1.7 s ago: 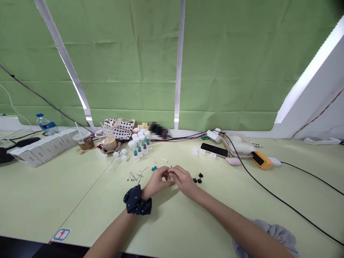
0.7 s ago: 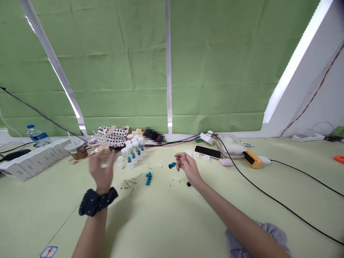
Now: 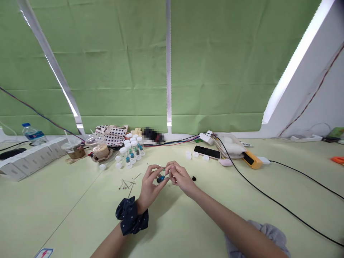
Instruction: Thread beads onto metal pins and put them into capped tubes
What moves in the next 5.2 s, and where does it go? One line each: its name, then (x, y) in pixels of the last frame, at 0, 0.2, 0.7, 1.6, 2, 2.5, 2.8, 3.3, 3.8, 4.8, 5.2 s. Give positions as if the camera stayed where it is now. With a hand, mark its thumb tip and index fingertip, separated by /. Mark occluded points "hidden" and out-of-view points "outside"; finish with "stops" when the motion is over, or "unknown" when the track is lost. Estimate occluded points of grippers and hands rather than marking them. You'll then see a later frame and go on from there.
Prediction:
teal bead assembly on a pin: (163, 177) hidden hidden hidden hidden (156, 182) (156, 181) (156, 182) (156, 182) (132, 157) (135, 159)
clear tube with white base: (156, 176) (157, 177) (155, 182) (152, 189) (152, 185) (154, 183) (155, 182) (155, 182) (155, 182) (132, 157) (135, 159)
white tube cap: (189, 155) (189, 155) (189, 155) (189, 155) (187, 154) (180, 157) (159, 164) (156, 169) (155, 169) (131, 151) (131, 149)
right hand: (172, 165)/(167, 175) (169, 168)/(165, 179) (172, 172)/(172, 173) (161, 165)/(160, 165) (180, 159)/(180, 154) (175, 159)/(176, 155) (164, 163)/(160, 158) (161, 169)/(157, 163) (160, 171)/(156, 165) (164, 164)/(160, 166) (164, 164)/(161, 168)

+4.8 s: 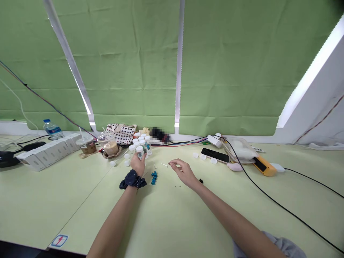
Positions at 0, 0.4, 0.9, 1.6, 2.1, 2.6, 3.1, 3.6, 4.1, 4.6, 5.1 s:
clear tube with white base: (121, 167) (121, 167) (125, 164) (129, 165) stops
teal bead: hidden hidden hidden (156, 173) (154, 173) (143, 169) (131, 165) (137, 164) (167, 175) (171, 178) (172, 181)
metal pin: hidden hidden hidden hidden hidden hidden hidden (142, 172) (172, 169) (175, 172) (166, 167)
left hand: (146, 153)/(140, 153) (144, 159)/(139, 155) (131, 163)/(125, 160) (133, 169)/(126, 167) (154, 176)/(156, 173) (144, 165)/(145, 164) (129, 163)/(132, 162) (135, 165)/(139, 161) (169, 179)/(171, 175) (174, 182)/(175, 178) (176, 185)/(177, 181)
right hand: (172, 163)/(168, 165) (172, 164)/(169, 168) (173, 167)/(171, 169) (177, 180)/(176, 180) (183, 178)/(180, 179) (171, 178)/(168, 177) (135, 186)/(135, 185) (144, 172)/(144, 173) (172, 165)/(170, 166) (176, 166)/(174, 168) (171, 174)/(168, 176)

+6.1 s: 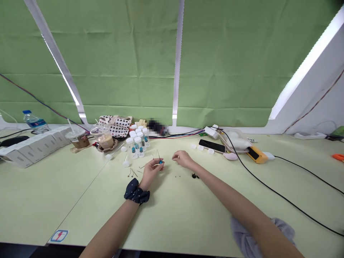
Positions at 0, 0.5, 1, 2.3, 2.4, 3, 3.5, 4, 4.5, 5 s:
teal bead: (161, 162) (172, 173) (175, 175) (175, 174) (175, 174) (173, 172) stops
metal pin: (159, 155) (172, 165) (175, 166) (174, 166) (174, 166) (171, 164) (169, 163) (172, 162) stops
small white stick tool: (173, 159) (180, 173) (179, 174) hidden hidden (178, 173) stops
left hand: (164, 164)/(164, 161) (177, 175)/(176, 172) (179, 176)/(179, 174) (179, 176)/(179, 174) (179, 176)/(179, 175) (177, 174)/(176, 171) (176, 174)/(174, 171) (176, 173)/(174, 170) (177, 176)/(173, 172) (175, 174)/(173, 171)
right hand: (174, 160)/(172, 161) (185, 173)/(180, 174) (184, 174)/(179, 175) (184, 176)/(179, 177) (184, 176)/(179, 177) (184, 175)/(180, 175) (181, 171)/(177, 171) (181, 171)/(178, 171) (180, 173)/(176, 173) (180, 169)/(178, 172)

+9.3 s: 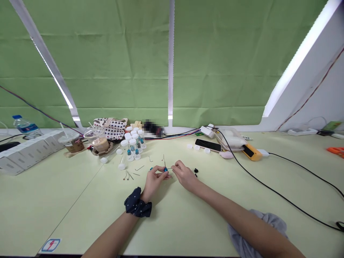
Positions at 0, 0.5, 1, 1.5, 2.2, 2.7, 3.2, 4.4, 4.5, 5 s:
teal bead: (166, 170) (167, 172) (160, 165) (162, 165) (167, 170) (167, 170) (168, 171) (172, 174) (169, 172) (167, 170)
metal pin: (164, 161) (167, 164) (157, 159) (155, 166) (160, 170) (160, 170) (160, 172) (163, 174) (161, 172) (159, 171)
small white stick tool: (170, 168) (173, 172) (175, 172) (175, 178) stops
small black end piece: hidden hidden hidden (191, 169) (171, 170) (171, 170) (172, 169) (175, 174) (173, 170) (170, 168)
left hand: (169, 172)/(166, 170) (170, 175)/(168, 172) (163, 168)/(162, 165) (161, 166)/(162, 163) (165, 172)/(166, 169) (166, 173)/(166, 170) (166, 173)/(166, 170) (170, 177)/(168, 174) (169, 175)/(167, 172) (166, 172)/(164, 170)
right hand: (175, 171)/(172, 171) (178, 171)/(176, 174) (182, 172)/(180, 176) (191, 168)/(194, 166) (173, 172)/(171, 169) (173, 170)/(172, 168) (174, 166)/(173, 167) (174, 164)/(173, 169) (174, 164)/(172, 171) (172, 168)/(169, 168)

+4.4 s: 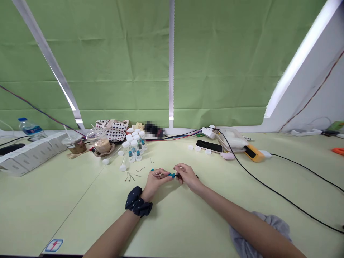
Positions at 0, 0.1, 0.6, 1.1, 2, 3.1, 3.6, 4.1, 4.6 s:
teal bead: (173, 176) (170, 173) (168, 171) (167, 170) (167, 169) (166, 170) (167, 170) (168, 172) (173, 172)
metal pin: (164, 175) (162, 173) (160, 172) (160, 172) (159, 171) (159, 171) (160, 172) (161, 174) (177, 170)
small black end piece: (176, 175) (174, 171) (171, 170) (171, 170) (171, 169) (170, 169) (170, 170) (171, 172) (175, 170)
left hand: (171, 178)/(169, 175) (170, 176)/(168, 173) (167, 173)/(165, 171) (166, 172)/(165, 170) (165, 172)/(165, 169) (165, 172)/(165, 169) (165, 172)/(165, 169) (169, 175)/(168, 172) (157, 167)/(157, 162)
right hand: (175, 165)/(174, 171) (174, 165)/(173, 172) (173, 169)/(170, 170) (173, 170)/(169, 168) (175, 174)/(169, 168) (175, 173)/(169, 168) (175, 173)/(168, 169) (172, 174)/(171, 163) (177, 168)/(173, 168)

